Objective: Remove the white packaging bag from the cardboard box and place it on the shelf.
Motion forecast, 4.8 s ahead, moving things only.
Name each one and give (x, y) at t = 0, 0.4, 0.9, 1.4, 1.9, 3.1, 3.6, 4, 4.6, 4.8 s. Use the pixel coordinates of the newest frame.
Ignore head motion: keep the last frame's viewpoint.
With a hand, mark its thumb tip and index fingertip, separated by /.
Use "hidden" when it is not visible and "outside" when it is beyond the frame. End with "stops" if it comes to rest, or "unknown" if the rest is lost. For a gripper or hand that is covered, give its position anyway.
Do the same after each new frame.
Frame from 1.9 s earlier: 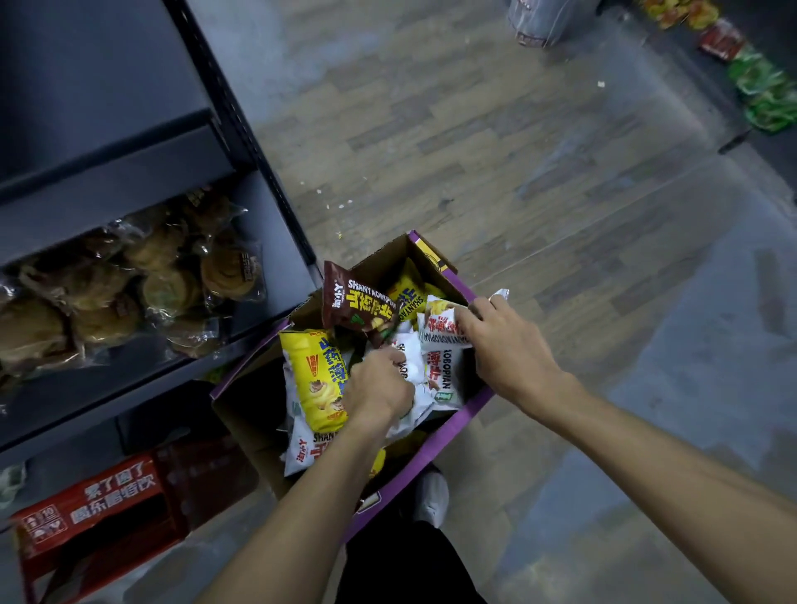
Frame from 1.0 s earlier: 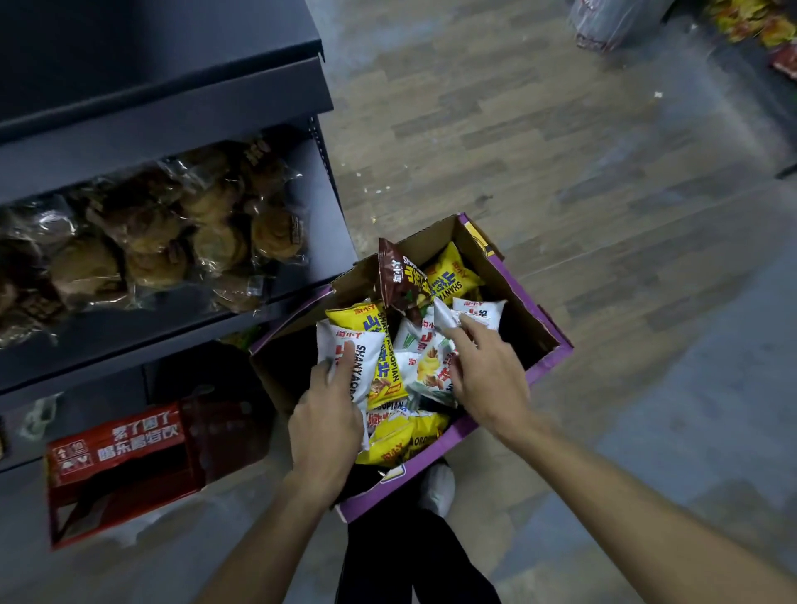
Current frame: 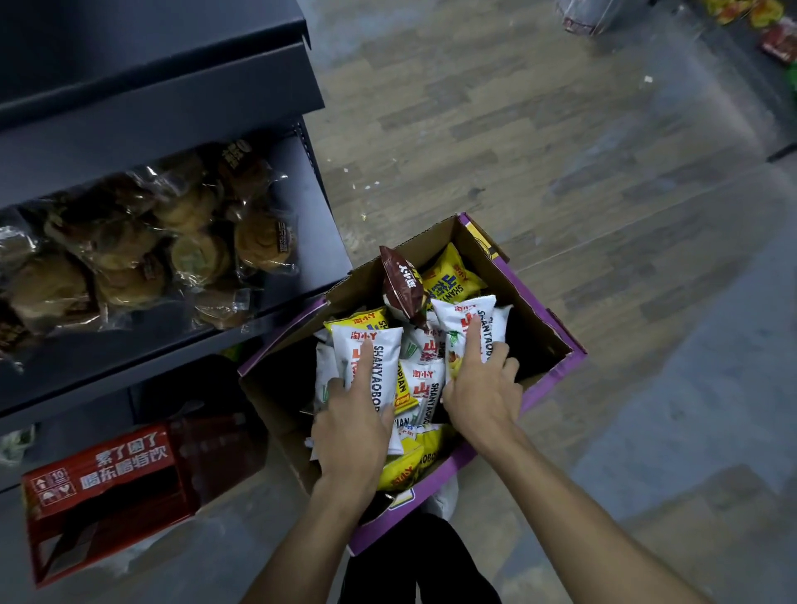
white snack bag: (371, 377) (372, 371) (382, 338) hidden hidden hidden hidden hidden hidden hidden
white snack bag: (463, 331) (456, 330) (486, 293) hidden hidden hidden hidden hidden hidden hidden
left hand: (392, 395)/(360, 335) (392, 392)/(361, 330) (416, 378)/(360, 289) unknown
right hand: (450, 378)/(483, 316) (442, 374)/(473, 311) (465, 368)/(518, 261) unknown

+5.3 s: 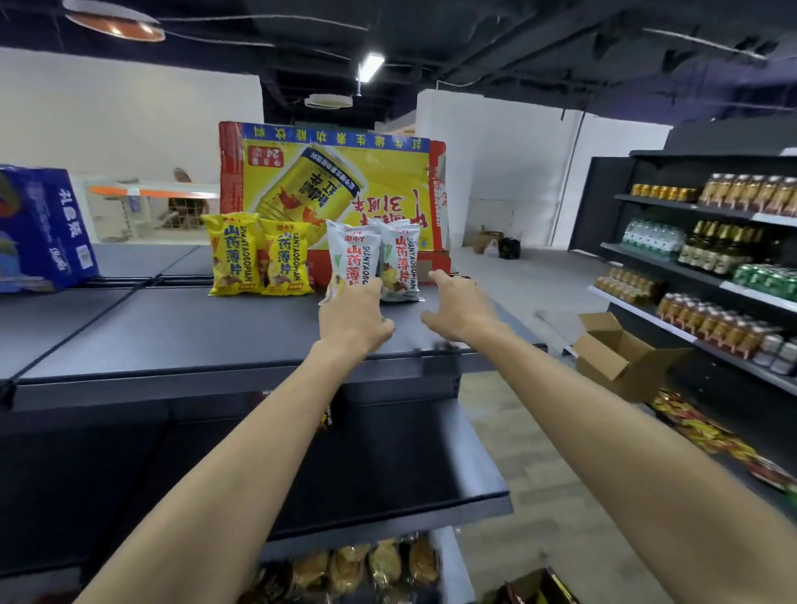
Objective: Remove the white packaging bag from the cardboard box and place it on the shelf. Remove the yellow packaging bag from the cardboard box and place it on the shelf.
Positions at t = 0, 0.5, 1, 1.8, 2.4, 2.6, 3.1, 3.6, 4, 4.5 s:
left hand: (385, 315)/(377, 294) (466, 315)/(457, 294) (589, 362)/(578, 340) (553, 560)/(544, 545) outside outside outside outside outside outside
right hand: (425, 308)/(431, 278) (500, 312)/(507, 286) (604, 353)/(607, 329) (578, 556)/(578, 539) outside outside outside outside outside outside

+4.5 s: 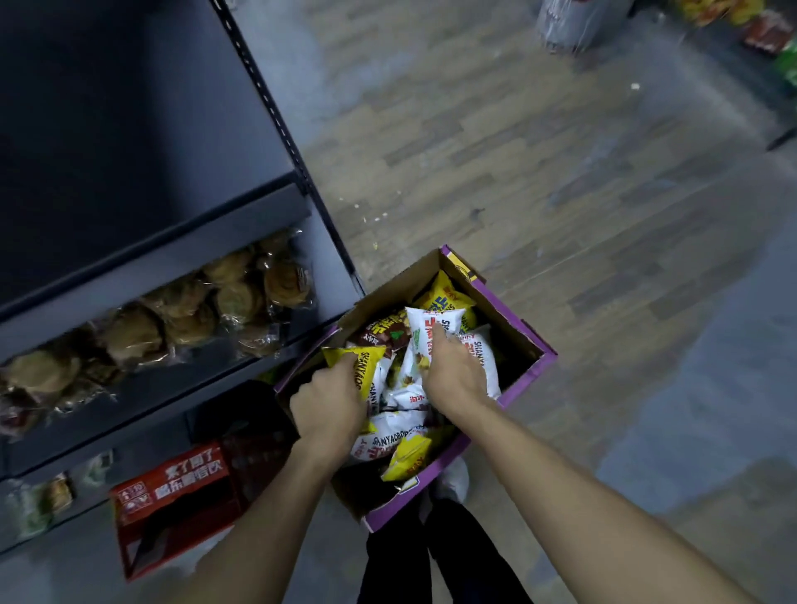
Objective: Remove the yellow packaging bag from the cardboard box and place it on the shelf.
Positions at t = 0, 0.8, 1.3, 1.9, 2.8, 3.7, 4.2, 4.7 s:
yellow snack bag: (357, 371) (86, 564) hidden hidden hidden hidden hidden hidden
white snack bag: (432, 336) (275, 497) hidden hidden hidden hidden hidden hidden
left hand: (354, 386)/(355, 354) (160, 514)/(143, 461) unknown
right hand: (427, 368)/(437, 323) (295, 515)/(291, 430) unknown

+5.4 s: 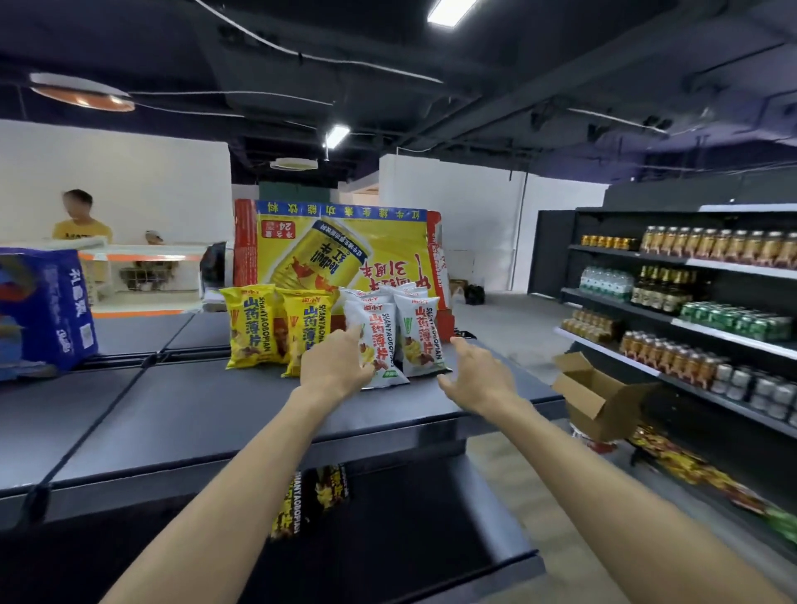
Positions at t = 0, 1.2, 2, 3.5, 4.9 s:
left hand: (375, 357)/(358, 336) (627, 552)/(616, 528) outside outside outside
right hand: (440, 373)/(452, 345) (635, 547)/(638, 519) outside outside outside

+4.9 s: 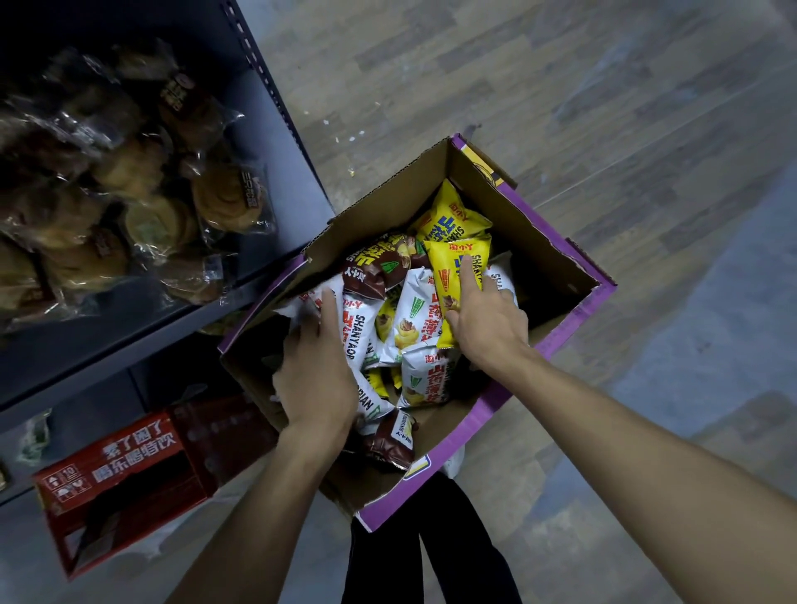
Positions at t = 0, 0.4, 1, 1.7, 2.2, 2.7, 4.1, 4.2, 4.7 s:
white snack bag: (336, 321) (387, 273) (386, 274) (385, 283) (309, 243) hidden hidden hidden hidden
yellow snack bag: (457, 276) (470, 273) (467, 274) (461, 266) (484, 208) hidden hidden hidden hidden
left hand: (340, 360)/(322, 287) (384, 321)/(385, 247) (370, 325)/(382, 266) (381, 322)/(376, 266) (360, 335)/(277, 214) unknown
right hand: (447, 309)/(471, 251) (472, 310)/(486, 251) (462, 318)/(484, 247) (443, 298)/(475, 242) (450, 310)/(518, 155) unknown

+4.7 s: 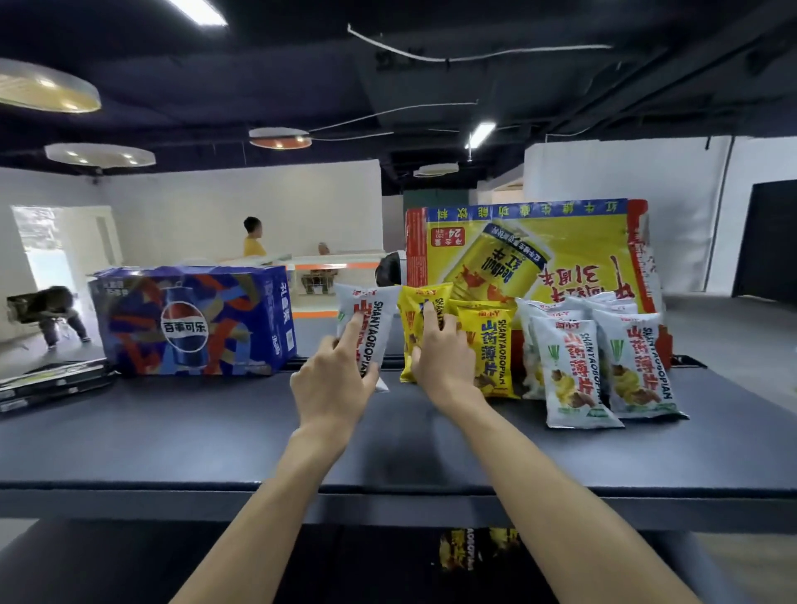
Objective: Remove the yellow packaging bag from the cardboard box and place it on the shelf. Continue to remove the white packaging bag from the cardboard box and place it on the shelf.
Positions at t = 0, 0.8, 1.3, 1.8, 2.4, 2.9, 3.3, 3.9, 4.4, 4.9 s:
white snack bag: (366, 326) (374, 335) (431, 308) (656, 333) (643, 356) (647, 363) (657, 365) (663, 380) (663, 380) hidden
yellow snack bag: (425, 318) (426, 336) (444, 352) (444, 352) (444, 352) (444, 352) (444, 352) (444, 352) (444, 352) hidden
left hand: (377, 357)/(352, 307) (380, 362)/(362, 319) (449, 343)/(426, 294) (697, 373)/(666, 314) (711, 403)/(661, 338) (707, 416)/(667, 345) (720, 429)/(677, 365) (740, 528)/(692, 460) outside outside
right hand: (420, 349)/(433, 302) (409, 371)/(436, 322) (477, 360)/(489, 339) (733, 371)/(741, 364) (725, 394)/(728, 383) (731, 403)/(734, 391) (743, 415)/(749, 398) outside/(794, 477) outside outside

